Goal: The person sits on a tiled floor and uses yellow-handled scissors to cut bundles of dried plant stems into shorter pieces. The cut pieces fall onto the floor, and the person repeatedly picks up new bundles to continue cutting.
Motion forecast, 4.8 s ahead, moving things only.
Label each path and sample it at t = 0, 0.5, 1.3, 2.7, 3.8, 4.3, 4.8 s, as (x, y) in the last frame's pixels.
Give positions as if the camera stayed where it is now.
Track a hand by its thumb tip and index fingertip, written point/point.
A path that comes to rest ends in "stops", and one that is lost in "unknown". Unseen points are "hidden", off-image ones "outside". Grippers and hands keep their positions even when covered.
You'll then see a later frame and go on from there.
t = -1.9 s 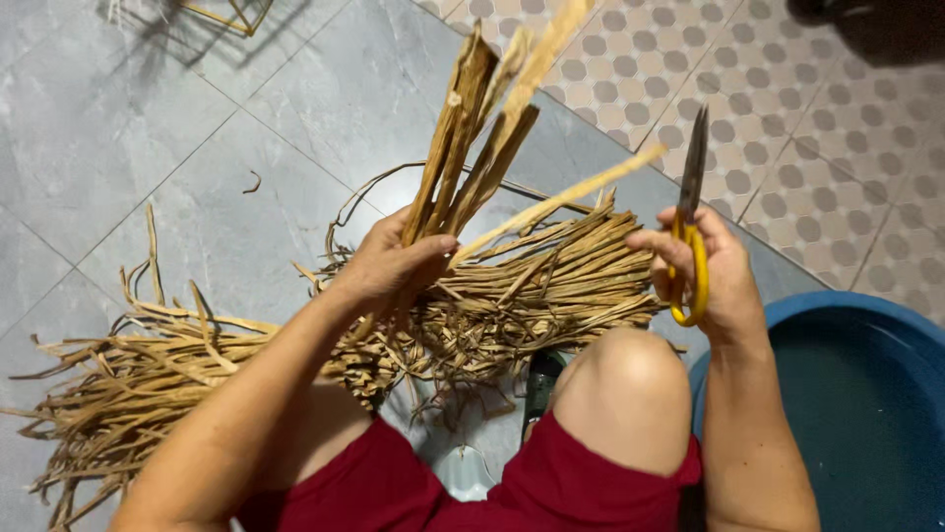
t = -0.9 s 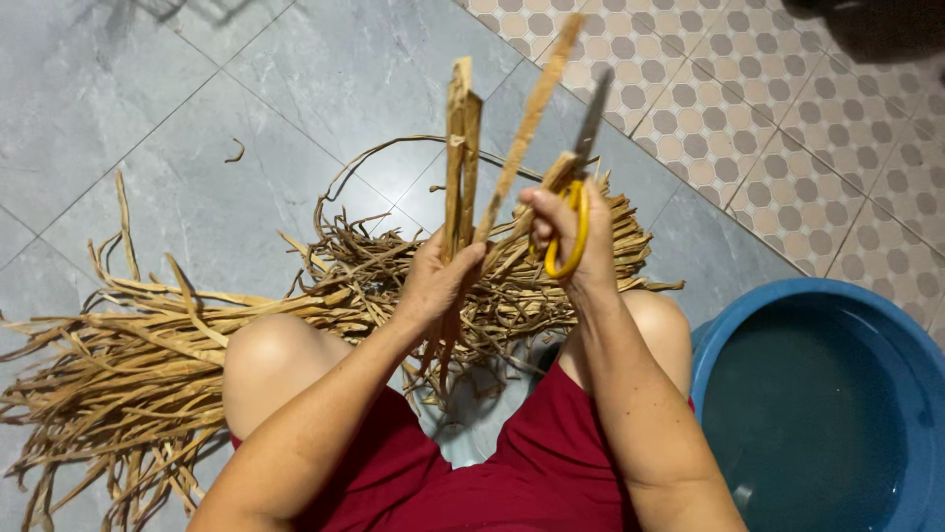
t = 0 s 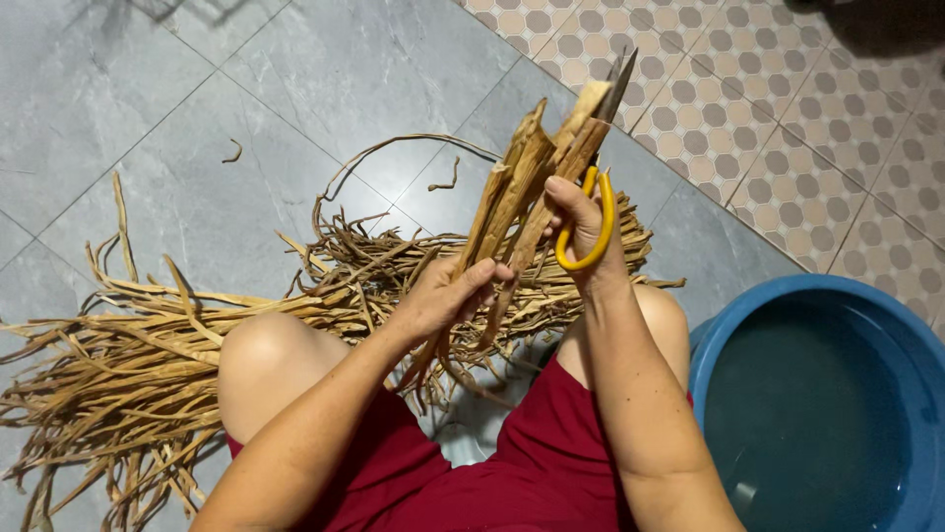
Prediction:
yellow-handled scissors: (594, 166) (543, 178) (556, 177) (522, 253) (509, 268) (508, 267) (527, 249)
handful of dried plant stems: (495, 229) (485, 235) (473, 254) (447, 238) (447, 246) (446, 248) (454, 257)
left hand: (488, 266)/(504, 278) (501, 259)/(478, 230) (499, 255)/(491, 224) (477, 235)/(480, 221) (480, 243)/(478, 233) (473, 243)/(477, 234) (485, 249)/(496, 244)
right hand: (556, 183)/(558, 188) (501, 207)/(511, 165) (524, 198)/(543, 164) (487, 274)/(501, 221) (471, 286)/(501, 227) (469, 283)/(497, 236) (500, 261)/(506, 247)

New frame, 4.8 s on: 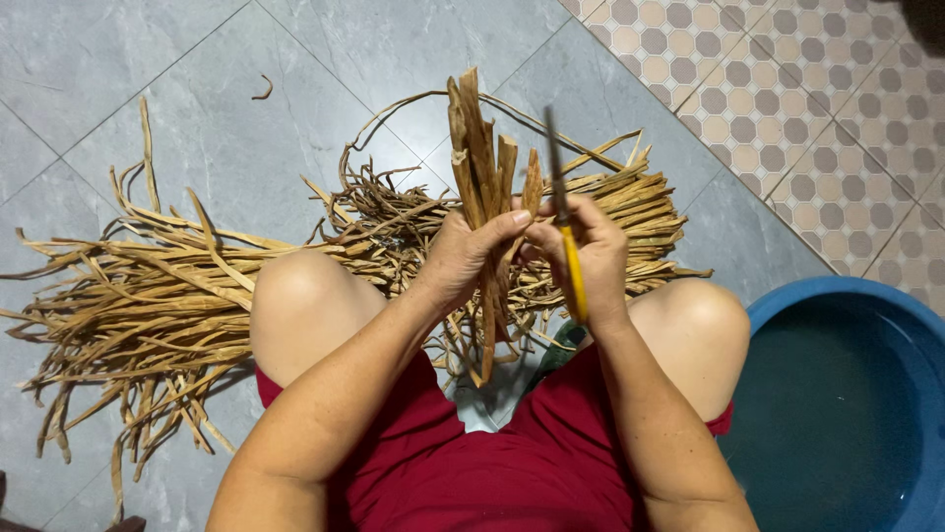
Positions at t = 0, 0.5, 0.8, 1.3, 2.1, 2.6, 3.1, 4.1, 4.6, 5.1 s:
yellow-handled scissors: (564, 219) (588, 199) (608, 185) (562, 216) (536, 228) (587, 210) (602, 193) (550, 230) (537, 240) (539, 235)
handful of dried plant stems: (487, 219) (506, 244) (498, 240) (477, 216) (477, 211) (487, 219) (513, 238) (471, 211) stops
left hand: (521, 213)/(531, 211) (546, 246)/(549, 232) (515, 214)/(547, 206) (506, 200)/(507, 195) (509, 197)/(514, 197) (519, 209)/(527, 217) (543, 234)/(542, 214) (509, 202)/(509, 192) stops
right hand: (535, 228)/(542, 214) (554, 206)/(573, 170) (569, 207)/(581, 173) (520, 230)/(556, 179) (501, 241)/(518, 208) (547, 212)/(563, 193) (560, 203)/(576, 177) (511, 242)/(523, 204) (501, 261)/(538, 200) (507, 249)/(522, 220)

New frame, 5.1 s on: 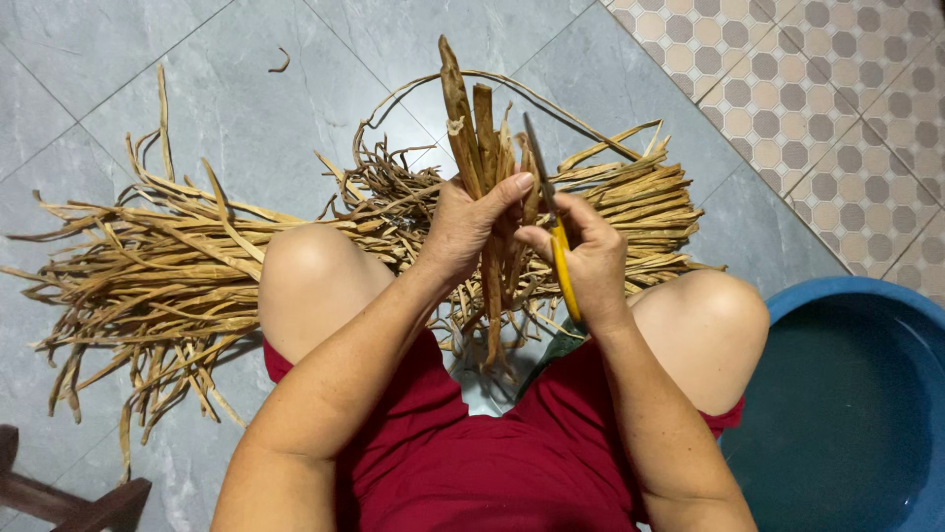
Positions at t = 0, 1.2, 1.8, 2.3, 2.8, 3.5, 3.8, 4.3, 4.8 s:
yellow-handled scissors: (554, 219) (628, 177) (562, 216) (553, 224) (554, 223) (591, 198) (576, 205) (577, 209) (621, 190)
handful of dried plant stems: (486, 192) (516, 227) (488, 204) (488, 205) (487, 205) (496, 215) (515, 222) (520, 227) (490, 211)
left hand: (523, 178)/(521, 179) (536, 201)/(554, 216) (512, 184)/(516, 188) (515, 187)/(520, 182) (516, 185)/(518, 183) (525, 194)/(536, 198) (544, 219)/(537, 188) (541, 241)/(544, 180) (534, 209)/(526, 191)
right hand: (520, 232)/(536, 202) (589, 193)/(601, 160) (522, 229)/(551, 176) (509, 239)/(545, 179) (519, 226)/(535, 200) (552, 202)/(572, 182) (532, 216)/(564, 178) (537, 213)/(564, 179) (577, 205)/(600, 172)

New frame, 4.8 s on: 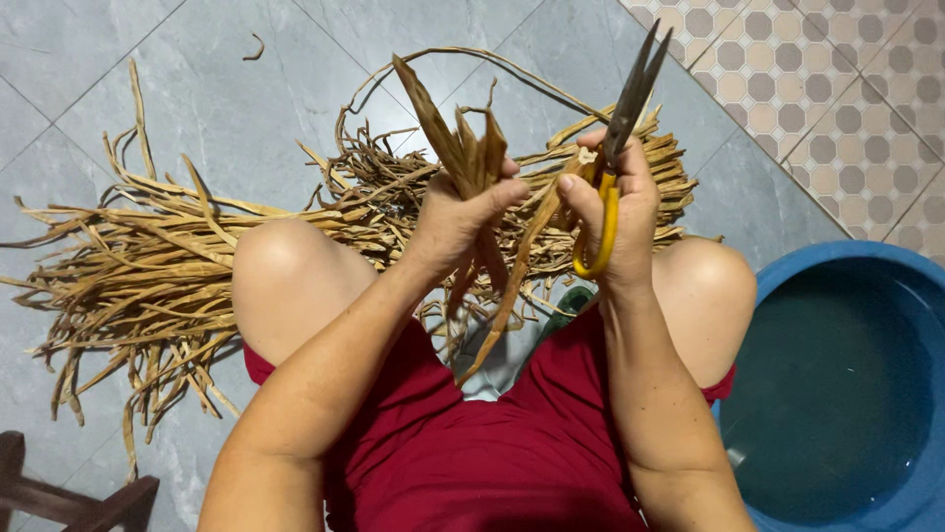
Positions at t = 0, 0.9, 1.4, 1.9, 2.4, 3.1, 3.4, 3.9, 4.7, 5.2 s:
yellow-handled scissors: (608, 163) (533, 209) (540, 200) (565, 183) (603, 171) (547, 201) (535, 207) (536, 209) (537, 183) (602, 165)
handful of dried plant stems: (475, 192) (468, 189) (471, 189) (514, 214) (492, 205) (471, 190) (468, 191) (469, 192) (479, 184) (561, 153)
left hand: (519, 187)/(512, 170) (501, 168)/(496, 153) (504, 169)/(504, 165) (541, 217)/(525, 177) (530, 198)/(521, 159) (492, 159)/(491, 148) (490, 155)/(488, 138) (496, 157)/(492, 145) (494, 148)/(502, 147) (584, 226)/(541, 113)
right hand: (563, 181)/(586, 145) (491, 228)/(525, 168) (507, 212)/(519, 190) (520, 198)/(555, 153) (557, 188)/(586, 148) (508, 227)/(544, 159) (501, 233)/(536, 167) (499, 221)/(520, 179) (490, 228)/(526, 167) (543, 144)/(580, 103)

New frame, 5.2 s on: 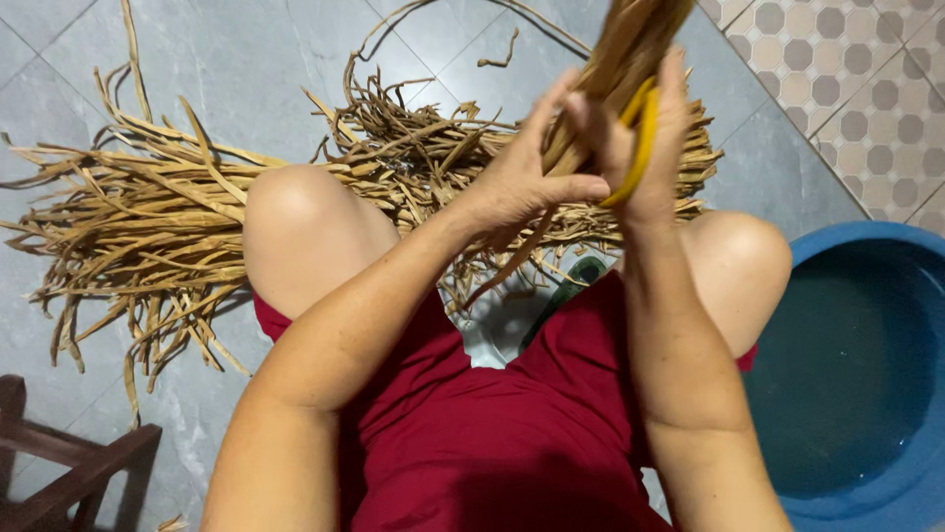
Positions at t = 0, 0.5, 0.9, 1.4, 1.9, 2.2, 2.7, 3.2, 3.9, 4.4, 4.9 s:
yellow-handled scissors: (635, 126) (748, 48) (700, 137) (539, 192) (556, 163) (556, 178) (540, 178) (570, 170) (532, 181) (530, 201) (547, 180)
handful of dried plant stems: (591, 111) (523, 104) (271, 34) (255, 51) (267, 55) (248, 52) (271, 52) (262, 49) (267, 58) (232, 55) (250, 59)
left hand: (608, 192)/(570, 66) (541, 122)/(559, 128) outside (165, 11)/outside (183, 12)/outside (155, 14)/outside outside/(263, 6) (179, 0)/outside (191, 11)/(230, 3) (133, 20)/(157, 6) (157, 16)/(187, 8)
right hand: (573, 99)/(617, 54) outside/(738, 5) (689, 157)/(691, 103) (505, 215)/(517, 163) (532, 167)/(523, 152) (535, 186)/(527, 168) (517, 187)/(514, 163) (562, 170)/(543, 158) (502, 185)/(504, 165) (521, 199)/(509, 184) (550, 160)/(522, 166)

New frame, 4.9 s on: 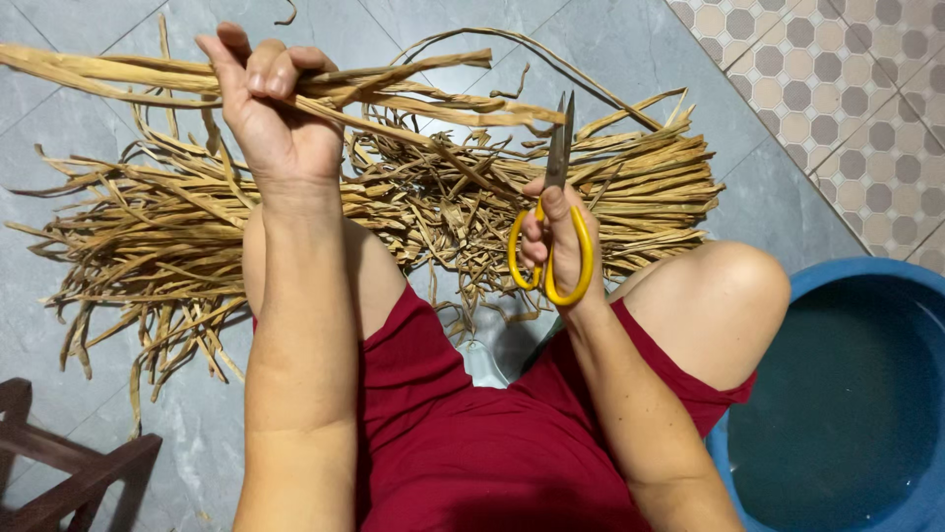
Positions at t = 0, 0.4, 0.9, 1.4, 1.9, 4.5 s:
yellow-handled scissors: (554, 207) (562, 202) (584, 207) (502, 229) (542, 211) (561, 204)
handful of dried plant stems: (278, 86) (280, 83) (246, 86) (245, 91) (229, 99) hidden
left hand: (195, 45)/(224, 38) (206, 40)/(237, 32) (150, 52)/(178, 38) (155, 57)/(186, 48) (127, 65)/(155, 53) (142, 148)/(134, 124)
right hand: (557, 188)/(530, 193) (569, 198)/(539, 187) (591, 195)/(560, 196) (506, 219)/(480, 218) (510, 207)/(528, 196) (539, 208)/(549, 197)

